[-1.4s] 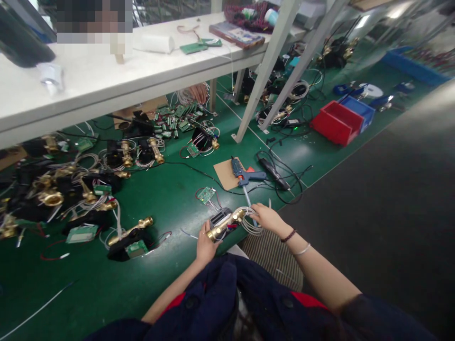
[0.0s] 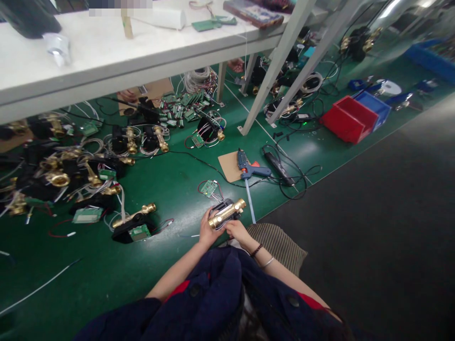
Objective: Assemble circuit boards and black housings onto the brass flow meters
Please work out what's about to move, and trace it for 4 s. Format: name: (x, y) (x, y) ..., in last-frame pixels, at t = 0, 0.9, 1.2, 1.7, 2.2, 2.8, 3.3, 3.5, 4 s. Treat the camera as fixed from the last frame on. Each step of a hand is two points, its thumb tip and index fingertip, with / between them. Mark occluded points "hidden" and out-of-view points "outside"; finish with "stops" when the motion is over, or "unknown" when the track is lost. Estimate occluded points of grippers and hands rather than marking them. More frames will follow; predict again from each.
brass flow meter with black housing and circuit board: (225, 213) (224, 212) (225, 212) (225, 212) (225, 213) (238, 205) (242, 203) stops
brass flow meter with black housing and circuit board: (133, 225) (133, 225) (133, 225) (133, 225) (133, 225) (133, 225) (150, 224) (158, 217) (161, 201)
left hand: (223, 227)/(218, 212) (224, 228)/(218, 212) (223, 228)/(218, 211) (224, 228)/(218, 211) (224, 229)/(218, 212) (191, 223)/(190, 210) (141, 225)/(139, 225) (149, 223)/(147, 223) (144, 212)/(142, 207)
right hand: (220, 225)/(220, 227) (225, 225)/(225, 221) (227, 225)/(227, 223) (225, 226)/(224, 225) (226, 227)/(226, 227) (243, 213)/(235, 210) (191, 236)/(188, 237) (179, 232)/(176, 232) (156, 214)/(163, 213)

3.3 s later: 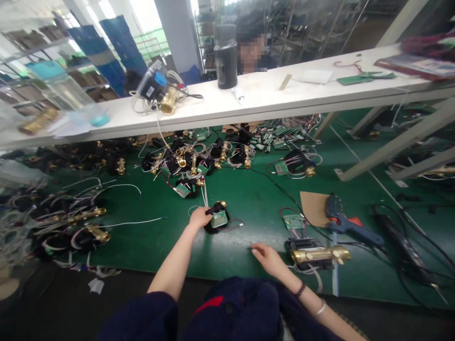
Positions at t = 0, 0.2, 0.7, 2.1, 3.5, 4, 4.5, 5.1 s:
brass flow meter with black housing and circuit board: (217, 217) (224, 215) (228, 202) (227, 177) stops
brass flow meter with black housing and green battery: (188, 187) (188, 187) (188, 187) (174, 185) (117, 187) (129, 188) (138, 189) (146, 203)
left hand: (214, 214)/(211, 213) (220, 215)/(217, 215) (221, 205)/(220, 201) (178, 184)/(175, 187) (106, 189)/(99, 194) unknown
right hand: (254, 249)/(250, 249) (243, 239)/(239, 237) (227, 212)/(230, 214) (244, 214)/(244, 214) unknown

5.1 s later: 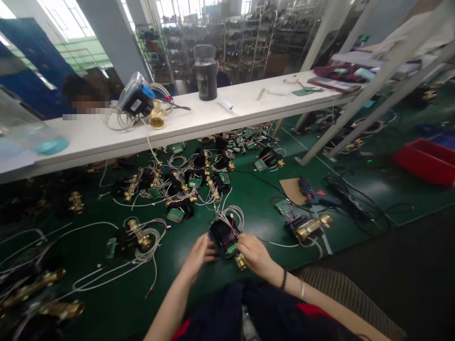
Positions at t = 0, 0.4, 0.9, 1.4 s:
brass flow meter with black housing and coiled cable: (227, 241) (232, 261) (234, 258) (231, 266)
left hand: (203, 237)/(204, 235) (215, 251)/(219, 243) (230, 267)/(233, 262) (243, 272)/(240, 255)
right hand: (242, 247)/(235, 252) (245, 246)/(243, 246) (237, 231)/(236, 234) (239, 243)/(237, 237)

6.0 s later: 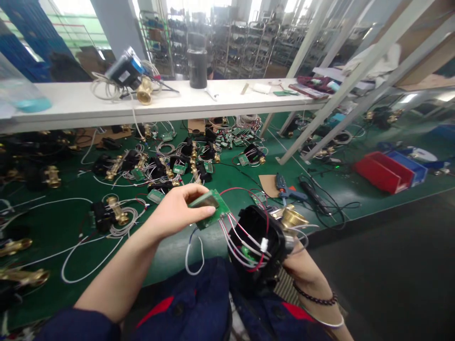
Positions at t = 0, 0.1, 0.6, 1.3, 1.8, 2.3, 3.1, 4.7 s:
brass flow meter with black housing and coiled cable: (260, 246) (262, 238) (285, 236) (241, 240) (238, 238) (242, 232) (234, 232) (243, 224)
brass flow meter with black housing and green battery: (109, 214) (109, 214) (109, 214) (109, 214) (109, 214) (109, 214) (108, 215) (187, 235)
left hand: (216, 211)/(212, 205) (213, 209)/(211, 203) (215, 201)/(214, 200) (226, 209)/(231, 209) (230, 212)/(229, 210) (236, 213)/(236, 207) (105, 215)/(97, 215) (194, 243)/(195, 239)

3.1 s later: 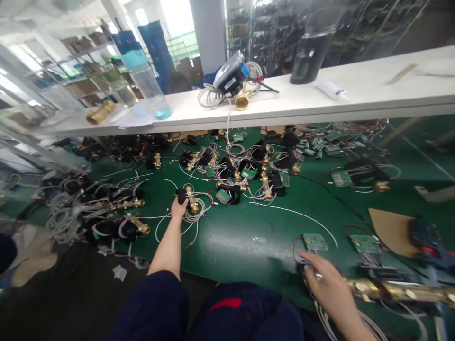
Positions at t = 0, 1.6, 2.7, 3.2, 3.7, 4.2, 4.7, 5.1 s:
brass flow meter with black housing and coiled cable: (323, 279) (344, 278) stops
brass flow meter with black housing and green battery: (186, 198) (250, 246) (395, 337) outside (373, 334) (313, 292) (282, 272) (278, 267)
left hand: (185, 198)/(180, 196) (260, 261)/(262, 257) (298, 253)/(293, 230) (317, 300)/(283, 260) (279, 252)/(263, 233) (268, 217)/(276, 216) (265, 224)/(276, 224) (269, 231)/(280, 233)
right hand: (311, 269)/(299, 257) (269, 226)/(265, 228) unknown

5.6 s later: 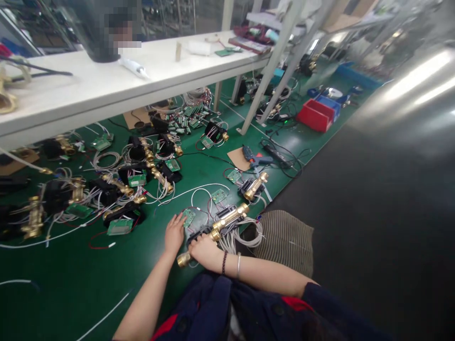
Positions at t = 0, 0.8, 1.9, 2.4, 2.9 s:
brass flow meter with black housing and coiled cable: (229, 217) (231, 213) (249, 193) stops
brass flow meter with black housing and green battery: (198, 244) (201, 241) (228, 212) stops
blue hot glue gun: (253, 158) (253, 158) (254, 152) (250, 141) (251, 134)
brown cardboard square: (239, 159) (239, 159) (239, 159) (239, 145) (242, 142)
left hand: (181, 227)/(187, 218) (201, 251)/(200, 243) (229, 218)/(227, 212) unknown
right hand: (194, 251)/(195, 251) (241, 211)/(235, 208) (253, 157)/(254, 154) (247, 151)/(248, 147) (252, 157)/(250, 152)

